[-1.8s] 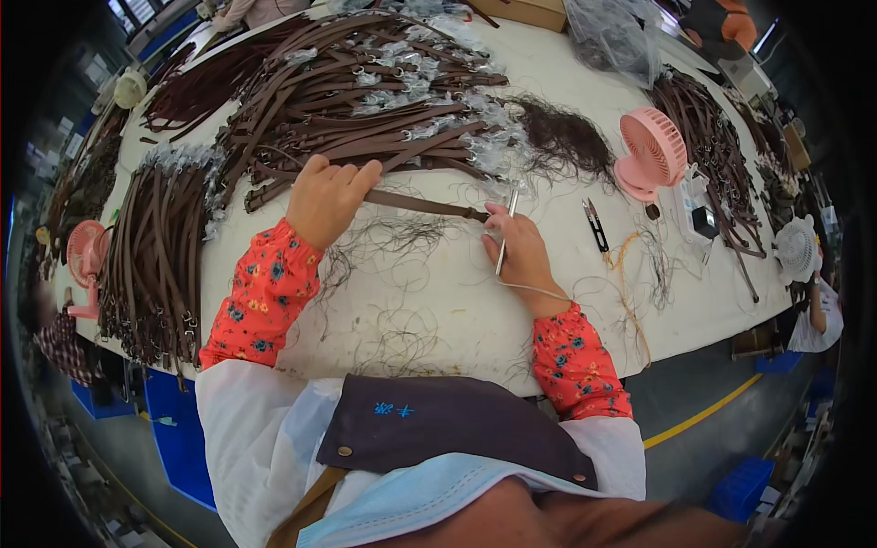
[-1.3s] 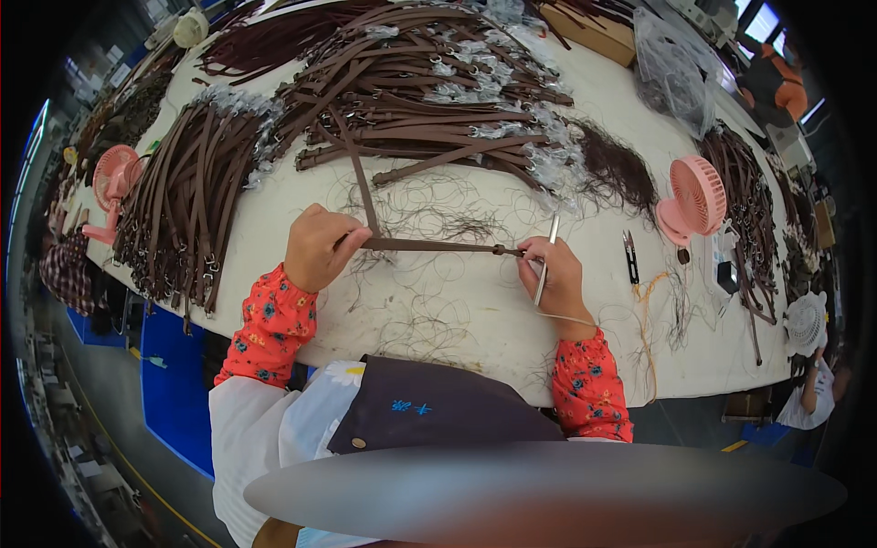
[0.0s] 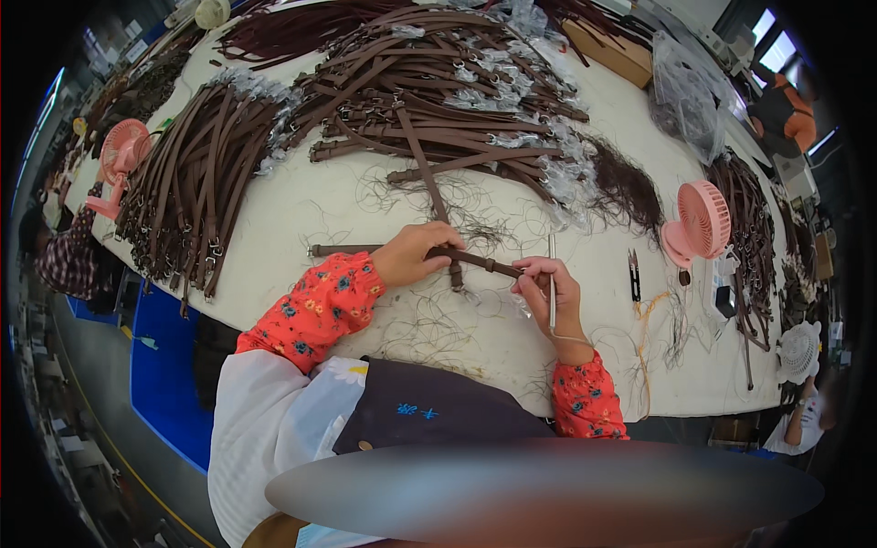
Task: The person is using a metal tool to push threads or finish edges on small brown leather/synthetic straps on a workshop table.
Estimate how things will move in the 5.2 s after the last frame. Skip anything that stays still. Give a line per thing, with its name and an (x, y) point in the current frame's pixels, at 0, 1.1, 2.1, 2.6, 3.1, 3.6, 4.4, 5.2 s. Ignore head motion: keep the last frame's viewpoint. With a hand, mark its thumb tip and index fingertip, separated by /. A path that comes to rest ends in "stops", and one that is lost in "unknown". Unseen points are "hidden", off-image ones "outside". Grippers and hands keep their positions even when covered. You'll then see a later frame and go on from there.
corded silver pen-shaped tool: (552, 284) (570, 282) (517, 290) (484, 308) (566, 296) (561, 297) (525, 288) (525, 278)
brown strap with metal clasp: (422, 252) (426, 262) (414, 261) (406, 206) (394, 243) (437, 224) (411, 249) (426, 251)
brown strap with metal clasp: (430, 186) (430, 186) (430, 186) (430, 186) (430, 186) (430, 186) (430, 186) (479, 182)
left hand: (444, 260)/(457, 244) (474, 269)/(472, 265) (472, 245)/(469, 249) (437, 200)/(443, 188) (447, 270)/(454, 257) (406, 220)/(384, 216) (470, 277)/(481, 259) (449, 167)/(469, 104)
right hand: (522, 278)/(526, 272) (556, 263)/(552, 241) (492, 287)/(485, 271) (468, 314)/(471, 305) (541, 262)/(548, 260) (534, 270)/(541, 268) (503, 287)/(509, 276) (506, 281)/(511, 265)

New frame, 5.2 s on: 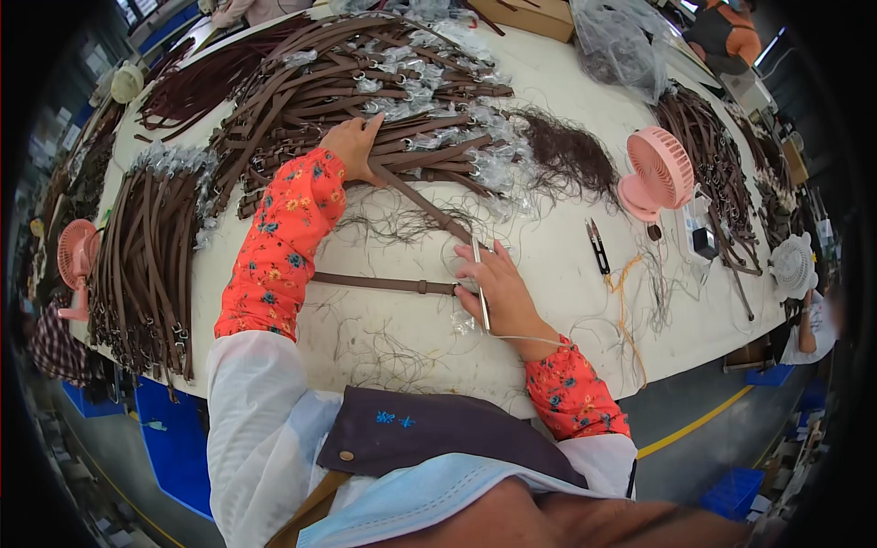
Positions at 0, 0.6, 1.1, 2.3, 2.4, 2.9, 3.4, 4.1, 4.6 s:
corded silver pen-shaped tool: (481, 284) (483, 277) (477, 291) (481, 307) (480, 307) (511, 284) (501, 274) (490, 287) (488, 288)
brown strap with metal clasp: (373, 282) (364, 310) (362, 311) (347, 298) (339, 294) (343, 296) (346, 303) stops
brown strap with metal clasp: (411, 195) (391, 236) (364, 226) stops
bunch of brown straps: (384, 151) (365, 208) (342, 206) stops
left hand: (381, 183)/(385, 112) (354, 214)/(378, 174) (360, 263)/(370, 203) (382, 296)/(384, 289) (373, 289)/(376, 283) (423, 311)/(430, 298) (427, 305)/(426, 299) stops
right hand: (463, 291)/(463, 274) (468, 284)/(469, 271) (466, 290)/(463, 284) (463, 305)/(462, 298) (464, 306)/(462, 300) (490, 278)/(479, 256) (493, 266)/(468, 277) (467, 285)/(459, 319) (466, 286)/(453, 311)

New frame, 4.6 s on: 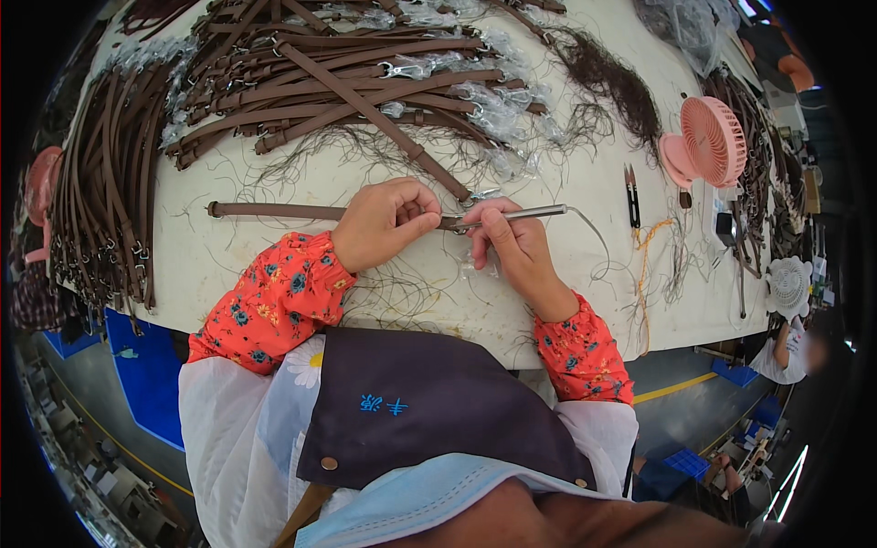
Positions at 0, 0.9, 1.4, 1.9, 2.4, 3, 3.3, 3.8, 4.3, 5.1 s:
corded silver pen-shaped tool: (515, 215) (517, 216) (530, 213) (529, 212) (517, 215) (513, 217) (512, 218) (514, 218) (497, 218) (472, 219)
brown strap with metal clasp: (336, 214) (337, 214) (336, 204) (335, 210) (336, 209) (336, 210) (337, 209) (338, 208) (337, 210) (336, 247)
left hand: (434, 221)/(430, 215) (432, 224)/(427, 217) (425, 228)/(426, 218) (425, 228)/(431, 219) (430, 223)/(432, 215) (430, 219)/(431, 213) (427, 211)/(428, 204) (432, 215)/(434, 206) (431, 213)/(430, 209) (416, 198)/(435, 174)
right hand: (491, 209)/(467, 234) (489, 210)/(468, 218) (505, 203)/(479, 209) (505, 202)/(477, 207) (492, 209)/(469, 221) unknown

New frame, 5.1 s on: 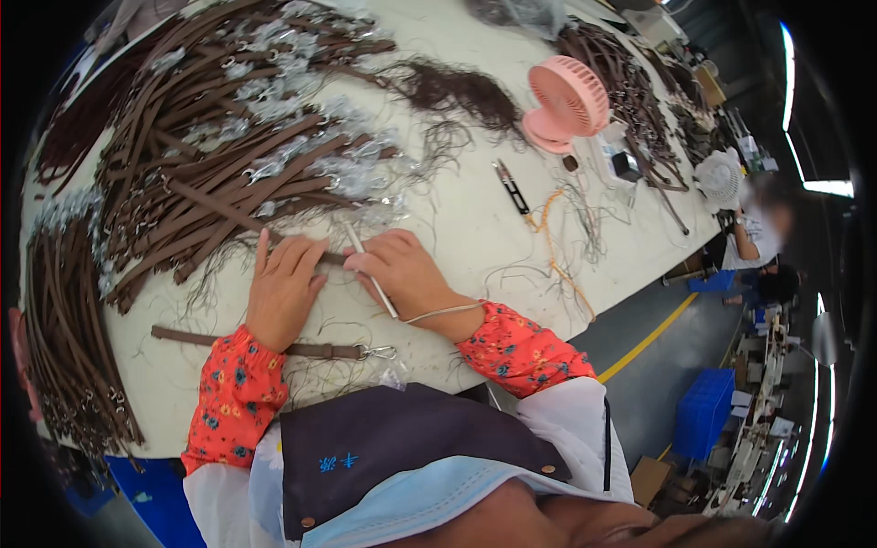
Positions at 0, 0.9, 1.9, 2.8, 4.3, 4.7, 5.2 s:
corded silver pen-shaped tool: (371, 274) (375, 275) (422, 234) (409, 249) stops
brown strap with metal clasp: (255, 225) (263, 299) stops
left hand: (318, 274)/(324, 249) (253, 277)/(249, 259) (354, 275)/(351, 273) (341, 290)/(337, 289) (342, 295)/(338, 291) stops
right hand: (367, 277)/(355, 264) (359, 292)/(350, 271) (411, 230)/(387, 243) (384, 252)/(378, 278) (382, 256)/(387, 294) (382, 253)/(375, 275) (382, 253)/(375, 276)

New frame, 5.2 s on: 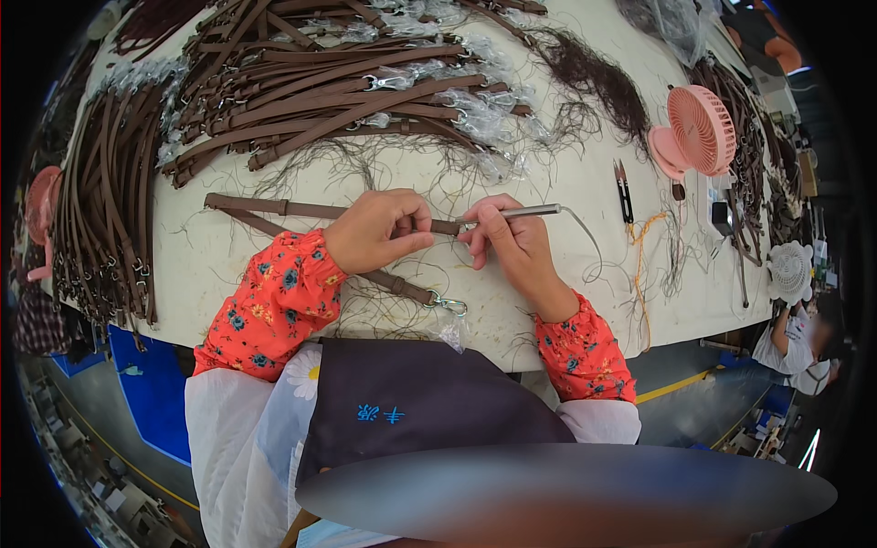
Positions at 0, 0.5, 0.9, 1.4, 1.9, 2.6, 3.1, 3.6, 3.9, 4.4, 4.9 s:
corded silver pen-shaped tool: (513, 212) (515, 212) (530, 210) (534, 210) (532, 207) (510, 217) (511, 216) (511, 216) (506, 219) (504, 221) (511, 218)
left hand: (429, 242)/(418, 233) (425, 235)/(424, 221) (423, 232)/(427, 218) (427, 247)/(441, 229) (428, 242)/(443, 238) (423, 222)/(424, 216) (423, 226)/(423, 220) (429, 250)/(425, 234) (427, 234)/(429, 229) (424, 236)/(422, 229) (427, 249)/(422, 238)
right hand: (487, 207)/(467, 227) (489, 205)/(469, 221) (511, 199)/(484, 201) (514, 196)/(489, 191) (516, 196)/(490, 194) (486, 211)/(465, 226) unknown

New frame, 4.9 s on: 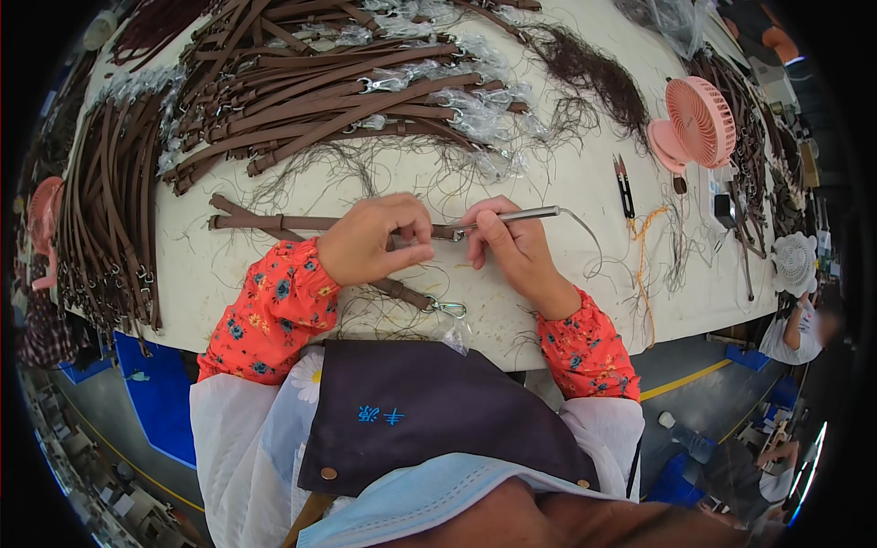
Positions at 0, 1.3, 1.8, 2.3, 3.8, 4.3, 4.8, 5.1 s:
corded silver pen-shaped tool: (510, 216) (501, 209) (514, 216) (485, 225) (510, 216) stops
brown strap with metal clasp: (334, 223) (333, 254) stops
brown strap with metal clasp: hidden (425, 198) (373, 189) (341, 196) stops
left hand: (426, 250)/(421, 239) (414, 205)/(432, 193) (328, 160)/(302, 183) (391, 220)/(404, 194) (419, 226)/(418, 217) (422, 225)/(418, 215) (421, 223)/(417, 213) (418, 212)/(411, 199)
right hand: (482, 214)/(464, 226) (476, 209)/(477, 197) (492, 213)/(489, 198) (459, 232)/(457, 212) (485, 210)/(467, 214) (477, 216)/(460, 222) unknown

